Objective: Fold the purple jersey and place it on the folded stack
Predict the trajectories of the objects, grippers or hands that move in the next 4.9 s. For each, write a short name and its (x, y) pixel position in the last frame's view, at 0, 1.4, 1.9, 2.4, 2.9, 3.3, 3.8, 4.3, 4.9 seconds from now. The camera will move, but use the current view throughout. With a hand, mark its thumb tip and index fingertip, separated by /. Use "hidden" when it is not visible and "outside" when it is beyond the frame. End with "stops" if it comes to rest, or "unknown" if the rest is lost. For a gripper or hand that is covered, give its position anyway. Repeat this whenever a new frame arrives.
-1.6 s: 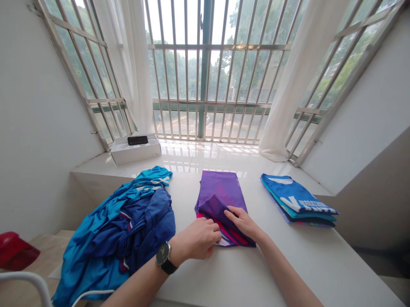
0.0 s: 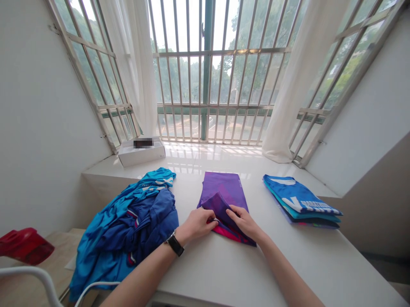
left hand: (216, 222)/(214, 223) (212, 221)/(211, 217) (199, 222)/(206, 223) (204, 210)/(205, 210) (211, 221)/(205, 221) (208, 221)/(206, 220) (212, 224)/(211, 219) (210, 220)/(211, 219) (206, 220)/(204, 200)
right hand: (226, 210)/(228, 218) (224, 213)/(226, 222) (226, 216)/(219, 219) (219, 232)/(217, 219) (221, 222)/(220, 225) (218, 223)/(216, 221) (223, 213)/(225, 222) (224, 211)/(224, 219) (219, 230)/(210, 220)

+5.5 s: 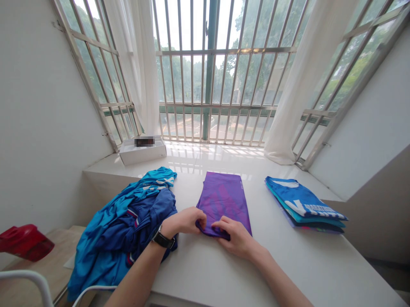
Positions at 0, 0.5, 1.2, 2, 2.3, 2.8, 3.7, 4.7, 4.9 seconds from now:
purple jersey: (225, 204) (224, 204) (223, 207) (229, 219) (232, 220) (232, 226) (231, 224) (222, 211) (222, 211)
right hand: (221, 238)/(211, 229) (217, 238)/(215, 238) (221, 224)/(220, 208) (219, 245)/(225, 222) (217, 242)/(225, 223) (220, 243)/(221, 223) (245, 254)/(249, 252) (218, 226)/(222, 209) (220, 219)/(222, 207)

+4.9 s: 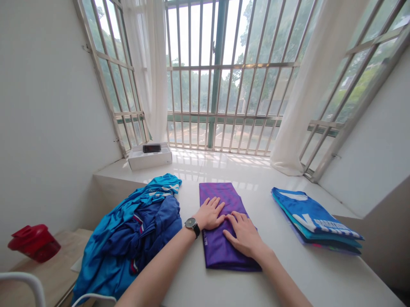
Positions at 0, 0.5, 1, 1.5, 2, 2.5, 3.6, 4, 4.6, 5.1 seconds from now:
left hand: (225, 216)/(225, 203) (230, 223)/(228, 211) (247, 285)/(241, 261) (233, 265)/(239, 261) (229, 236)/(229, 242) (232, 237)/(230, 242) (234, 242)/(230, 246) (234, 244)/(233, 247) (234, 239)/(232, 243) (235, 243)/(233, 245)
right hand: (225, 230)/(226, 217) (238, 225)/(230, 222) (240, 220)/(233, 219) (239, 219)/(234, 219) (241, 227)/(238, 227) (258, 269)/(244, 242) (244, 267)/(244, 257) (244, 272)/(240, 266) (240, 255)/(241, 253) (242, 264)/(240, 265)

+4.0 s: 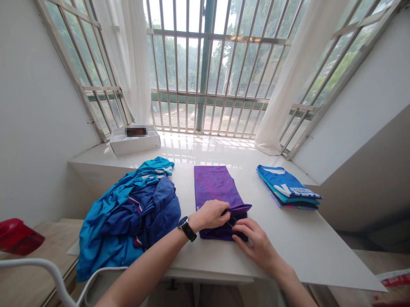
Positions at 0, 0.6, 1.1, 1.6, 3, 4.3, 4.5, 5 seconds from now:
left hand: (229, 213)/(227, 216) (228, 209)/(227, 212) (229, 212)/(227, 214) (228, 214)/(226, 215) (228, 221)/(227, 217) (227, 223)/(227, 218) (228, 223)/(227, 219) (227, 232)/(230, 228)
right hand: (237, 233)/(233, 229) (233, 220)/(234, 219) (236, 227)/(234, 228) (232, 239)/(227, 239) (232, 225)/(233, 231) (240, 234)/(237, 236) (238, 229)/(236, 232) (243, 228)/(247, 231)

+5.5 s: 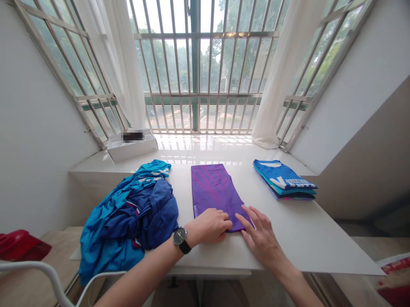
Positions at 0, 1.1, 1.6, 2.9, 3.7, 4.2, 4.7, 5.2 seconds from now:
purple jersey: (217, 198) (217, 222) (217, 212) (217, 208) (215, 205) (221, 207) (220, 208) (223, 215)
left hand: (223, 232)/(227, 231) (198, 270)/(215, 261) (201, 218)/(199, 224) (196, 211)/(191, 213) (214, 228)/(212, 208) (224, 233)/(221, 209) (226, 252)/(214, 225) (228, 254)/(225, 231)
right hand: (246, 227)/(236, 217) (247, 271)/(232, 264) (238, 221)/(239, 229) (238, 214)/(242, 218) (218, 229)/(215, 211) (226, 221)/(233, 206) (233, 208)/(230, 195) (220, 207)/(219, 191)

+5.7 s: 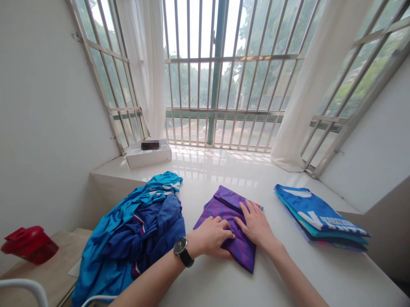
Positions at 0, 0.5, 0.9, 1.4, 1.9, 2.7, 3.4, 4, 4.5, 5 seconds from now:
purple jersey: (231, 224) (229, 225) (228, 225) (225, 221) (226, 217) (230, 215) stops
left hand: (234, 259)/(236, 238) (240, 266)/(239, 247) (228, 263)/(227, 256) (226, 243)/(225, 242) (230, 248)/(231, 242) (217, 228)/(215, 232) (213, 214)/(209, 221) (212, 215)/(206, 220) stops
right hand: (237, 216)/(240, 203) (237, 216)/(237, 203) (240, 218)/(237, 221) (238, 245)/(232, 239) (250, 242)/(245, 245) (256, 227)/(254, 231) (248, 215)/(254, 224) (250, 218)/(260, 228) stops

